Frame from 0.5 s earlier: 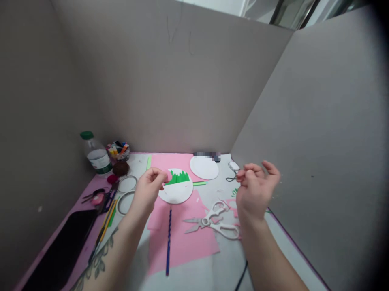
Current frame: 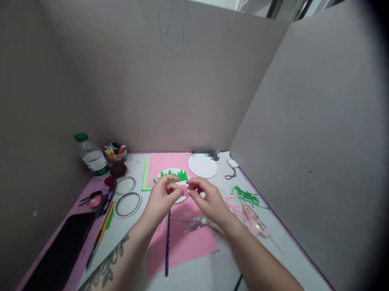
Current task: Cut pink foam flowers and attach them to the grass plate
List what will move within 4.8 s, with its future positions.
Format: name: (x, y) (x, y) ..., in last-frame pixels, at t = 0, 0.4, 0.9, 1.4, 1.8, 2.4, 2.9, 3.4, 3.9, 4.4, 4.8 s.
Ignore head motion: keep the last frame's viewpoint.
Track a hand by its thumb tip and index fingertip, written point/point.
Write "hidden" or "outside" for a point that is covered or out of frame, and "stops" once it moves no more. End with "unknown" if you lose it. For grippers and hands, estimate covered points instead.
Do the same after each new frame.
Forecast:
round pink foam cutout: (184, 191) (186, 194) (187, 192) (191, 194) (187, 191) (192, 184) (190, 190) (187, 189) (184, 190) (188, 189) (181, 188)
left hand: (184, 188)/(178, 181) (185, 191)/(185, 179) (187, 191)/(184, 179) (192, 193)/(191, 193) (191, 191)/(186, 197) (184, 192)/(184, 195) (186, 190)/(183, 181) (186, 191)/(188, 194) (180, 191)/(182, 196) (176, 188)/(180, 192) (180, 187)/(178, 194)
right hand: (191, 191)/(185, 185) (189, 190)/(186, 186) (193, 187)/(190, 186) (192, 187)/(193, 189) (189, 190)/(191, 191) (196, 183)/(197, 188) (198, 192)/(193, 186) (190, 190)/(190, 193) (194, 189)/(192, 191) (189, 189)/(190, 193) (193, 191)/(191, 194)

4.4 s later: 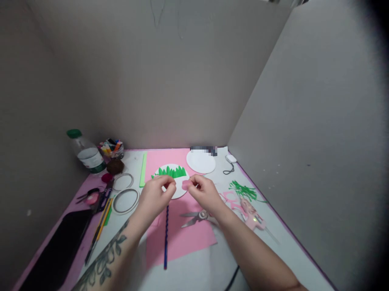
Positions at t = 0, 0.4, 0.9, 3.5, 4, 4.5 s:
round pink foam cutout: (186, 185) (179, 184) (150, 169) (160, 205) (165, 204) hidden
yellow lidded drink cup: hidden hidden hidden (331, 250) (309, 231) (276, 201)
left hand: (174, 184)/(177, 188) (178, 183)/(176, 190) (147, 171)/(147, 173) (161, 209)/(155, 213) (166, 206)/(162, 212) (294, 213)/(289, 179)
right hand: (186, 184)/(188, 189) (191, 187)/(189, 190) (199, 210)/(198, 218) (291, 246)/(322, 257) unknown

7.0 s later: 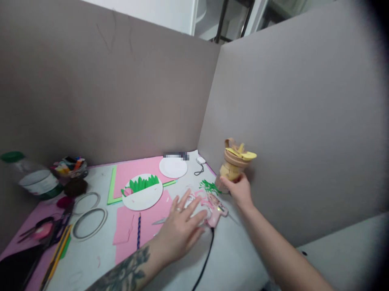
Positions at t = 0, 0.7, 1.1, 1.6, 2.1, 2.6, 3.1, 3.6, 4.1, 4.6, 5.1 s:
yellow lidded drink cup: (233, 166) (196, 142) (196, 143) (198, 145) (197, 146) stops
white plate with green foam grass: (142, 192) (142, 192) (142, 192) (142, 192) (142, 192) (142, 192) (143, 195) (169, 172) (174, 173) (142, 189) (142, 190)
left hand: (198, 227)/(207, 214) (124, 240)/(131, 225) (125, 237)/(131, 225) (126, 237)/(132, 225) (123, 237)/(129, 227) (126, 219)/(128, 217) (119, 213)/(123, 212) (124, 214)/(128, 214) (124, 217)/(129, 218) (116, 224)/(116, 228) (118, 232)/(118, 231)
right hand: (221, 178)/(231, 173) (190, 151)/(197, 146) (191, 152)/(196, 148) (193, 155)/(198, 150) (193, 156)/(198, 152) (163, 190)/(161, 190) (140, 195)/(143, 193) (171, 176)/(171, 178) (174, 179)/(174, 180) (144, 185)/(144, 188) (174, 179)/(173, 183)

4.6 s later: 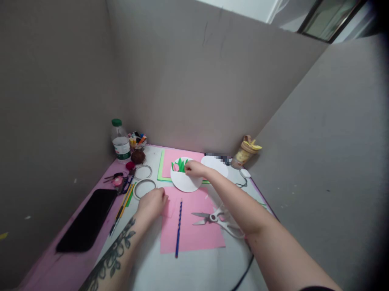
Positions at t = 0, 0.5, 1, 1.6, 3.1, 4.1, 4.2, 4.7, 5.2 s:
white-handled scissors: (214, 217) (214, 217) (215, 217) (230, 201) (226, 202) stops
small pink foam square: (168, 206) (168, 206) (168, 206) hidden hidden hidden (167, 204) (160, 196) (140, 185)
left hand: (165, 195)/(163, 199) (166, 202)/(165, 202) (164, 202)/(160, 205) (167, 210)/(174, 203) (179, 197)/(175, 196) (154, 200)/(151, 203) (166, 204)/(166, 197) (165, 200)/(164, 195) (147, 185)/(145, 183)
right hand: (188, 172)/(187, 174) (231, 177)/(227, 181) (235, 225)/(233, 226) (249, 207)/(248, 209) (192, 200)/(191, 197) (171, 202)/(170, 201) (169, 200)/(169, 202) (169, 193)/(168, 187) (173, 209)/(172, 204)

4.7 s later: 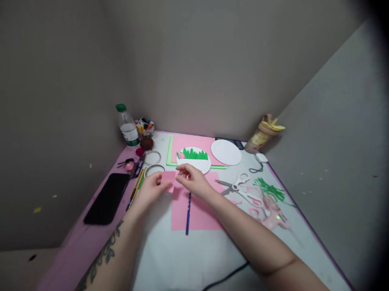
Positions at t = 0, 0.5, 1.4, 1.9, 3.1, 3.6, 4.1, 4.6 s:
small pink foam square: (168, 180) (149, 170) (166, 178) (138, 168) (182, 189) (182, 189) (182, 189) (191, 179)
blue pencil: (188, 212) (188, 212) (188, 212) (189, 211) (177, 176) stops
pink hot glue gun: (274, 215) (274, 215) (274, 215) (274, 215) (282, 210) (286, 212) (296, 212) (295, 213)
left hand: (173, 183)/(172, 179) (155, 170)/(153, 168) (170, 177)/(170, 178) (141, 168)/(140, 169) (185, 188)/(183, 191) (186, 189)/(184, 189) (187, 189)/(185, 191) (196, 180)/(194, 183)
right hand: (177, 177)/(176, 172) (183, 192)/(181, 188) (200, 165)/(199, 162) (189, 205)/(188, 206) (271, 231)/(257, 214) (282, 233)/(262, 217) (291, 230)/(273, 218) (257, 197)/(255, 199)

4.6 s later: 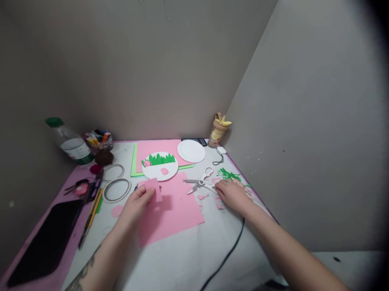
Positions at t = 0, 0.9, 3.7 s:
white-handled scissors: (202, 183) (231, 156) (203, 179)
left hand: (157, 189)/(158, 192) (153, 188)/(154, 195) (155, 193)/(154, 201)
right hand: (219, 189)/(219, 191) (226, 171)/(225, 172) unknown

